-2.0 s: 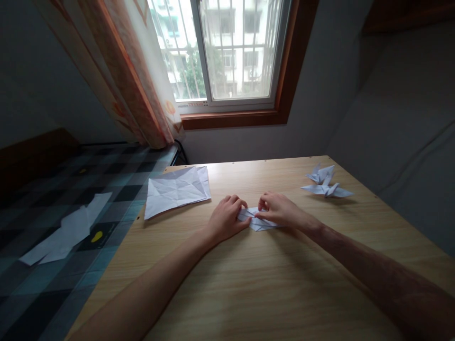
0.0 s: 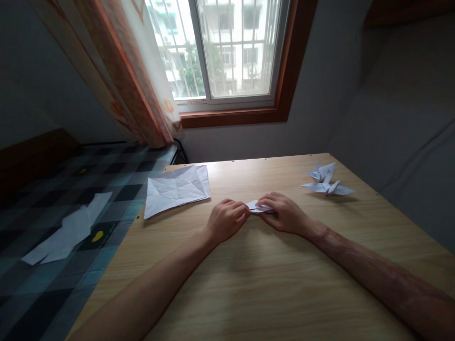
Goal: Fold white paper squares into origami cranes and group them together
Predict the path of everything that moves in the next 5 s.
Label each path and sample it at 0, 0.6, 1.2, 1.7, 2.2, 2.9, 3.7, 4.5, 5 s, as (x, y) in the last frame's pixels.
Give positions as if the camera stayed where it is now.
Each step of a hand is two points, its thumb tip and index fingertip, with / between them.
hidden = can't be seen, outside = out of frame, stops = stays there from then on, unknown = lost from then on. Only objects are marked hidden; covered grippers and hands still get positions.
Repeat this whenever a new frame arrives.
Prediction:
partly folded white origami paper: (255, 207) (256, 209) (256, 211) (256, 211) (257, 209) (253, 218) (254, 218) (257, 215) (259, 212)
left hand: (247, 212)/(248, 217) (246, 216)/(253, 217) (254, 221)/(253, 222) (250, 217)/(255, 214) (248, 218)/(254, 218) (251, 216)/(252, 214) (255, 224)/(258, 220) (252, 228)/(261, 225) (250, 234)/(265, 225)
right hand: (265, 215)/(256, 210) (264, 219)/(252, 212) (260, 221)/(261, 222) (262, 213)/(260, 213) (261, 214)/(258, 208) (266, 218)/(257, 216) (259, 217)/(259, 216) (263, 210)/(256, 207) (265, 213)/(253, 197)

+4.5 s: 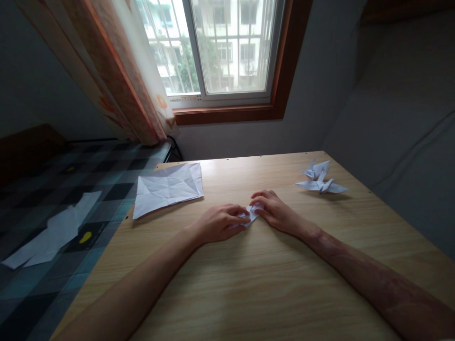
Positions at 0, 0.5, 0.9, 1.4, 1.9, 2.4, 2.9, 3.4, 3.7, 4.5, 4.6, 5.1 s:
partly folded white origami paper: (250, 214) (253, 211) (257, 207) (255, 208) (255, 206) (248, 207) (248, 209) (245, 216) stops
left hand: (245, 228)/(254, 224) (243, 234)/(258, 224) (261, 258)/(261, 212) (250, 254)/(262, 213) (241, 244)/(253, 208) (238, 221)/(245, 214) (239, 227)/(246, 222) (240, 222)/(246, 217) (244, 221)/(248, 217) (244, 218)/(243, 222) stops
right hand: (256, 210)/(249, 207) (258, 212)/(247, 196) (264, 205)/(256, 190) (258, 213)/(249, 197) (259, 209)/(256, 189) (260, 205)/(247, 196) (254, 217)/(250, 211) (252, 219)/(244, 216) (253, 218)/(248, 218) (253, 216)/(255, 219) (253, 217)/(256, 221) (252, 220)/(254, 222)

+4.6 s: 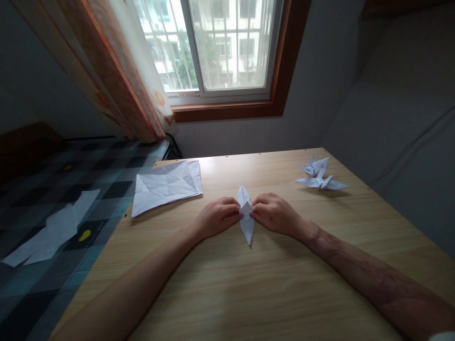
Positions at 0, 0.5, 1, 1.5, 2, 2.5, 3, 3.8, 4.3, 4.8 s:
partly folded white origami paper: (246, 215) (246, 216) (245, 216) (244, 214) (238, 199) (245, 208) (242, 212) (247, 209) (249, 201) (245, 209)
left hand: (243, 216)/(242, 219) (243, 218)/(241, 220) (242, 222)/(246, 219) (241, 224)/(246, 218) (241, 204)/(238, 201) (243, 201)/(233, 198) (244, 205)/(246, 195) (251, 211)/(246, 208) (251, 208)/(246, 209) (248, 205)/(245, 208)
right hand: (252, 214)/(254, 218) (251, 217)/(253, 220) (250, 218)/(244, 216) (251, 219)/(247, 220) (255, 208)/(247, 204) (250, 201)/(250, 204) (249, 202)/(253, 203) (250, 203)/(255, 192) (249, 205)/(257, 199) (248, 205)/(247, 204)

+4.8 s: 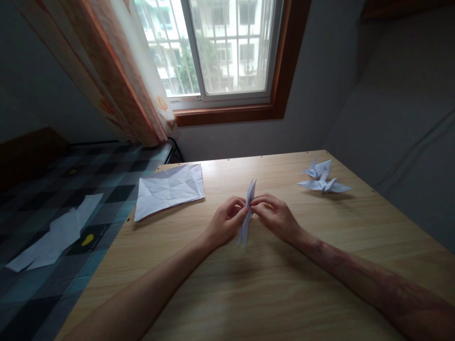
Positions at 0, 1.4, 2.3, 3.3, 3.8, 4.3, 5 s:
right hand: (251, 208)/(251, 207) (251, 209)/(250, 211) (250, 213)/(249, 213) (255, 207)/(256, 209) (254, 209)/(258, 211) (255, 210)/(259, 211) (258, 213)/(262, 212)

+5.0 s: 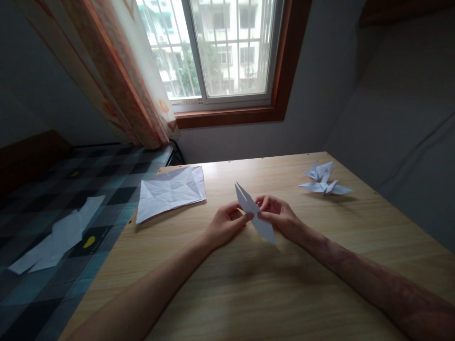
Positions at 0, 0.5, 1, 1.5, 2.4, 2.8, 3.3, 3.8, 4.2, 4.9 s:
partly folded white origami paper: (255, 214) (254, 216) (253, 213) (253, 213) (252, 219) (249, 220) (251, 222) (253, 223) (250, 221) (259, 218)
left hand: (254, 215)/(254, 213) (254, 215)/(248, 216) (253, 212)/(248, 215) (252, 213)/(245, 207) (252, 210)/(250, 218) (250, 208)/(248, 214) (248, 208)/(247, 219) (250, 215)/(254, 219) (252, 212)/(249, 219) (255, 215)/(253, 214)
right hand: (260, 215)/(264, 214) (255, 214)/(257, 211) (256, 212)/(256, 213) (256, 212)/(259, 202) (255, 214)/(257, 208) (255, 224)/(251, 214) (251, 222)/(251, 224) (253, 217)/(259, 212) (251, 216)/(256, 215) (255, 216)/(266, 224)

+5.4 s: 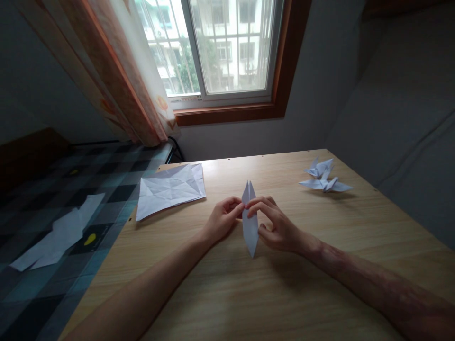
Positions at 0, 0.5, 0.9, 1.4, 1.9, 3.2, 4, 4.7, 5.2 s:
partly folded white origami paper: (250, 218) (248, 206) (250, 205) (251, 206) (251, 209) (250, 214) (249, 218) stops
left hand: (248, 205)/(246, 209) (248, 205)/(242, 205) (252, 210)/(251, 211) (250, 208)/(252, 212) (252, 214)/(255, 210) (250, 208)/(250, 223) (249, 206)/(246, 228) stops
right hand: (263, 226)/(251, 219) (252, 216)/(248, 216) (254, 210)/(255, 211) (257, 204)/(257, 204) (252, 214)/(259, 207) (263, 198)/(260, 199) (257, 210)/(257, 203) (256, 211)/(258, 203) (257, 213)/(261, 206)

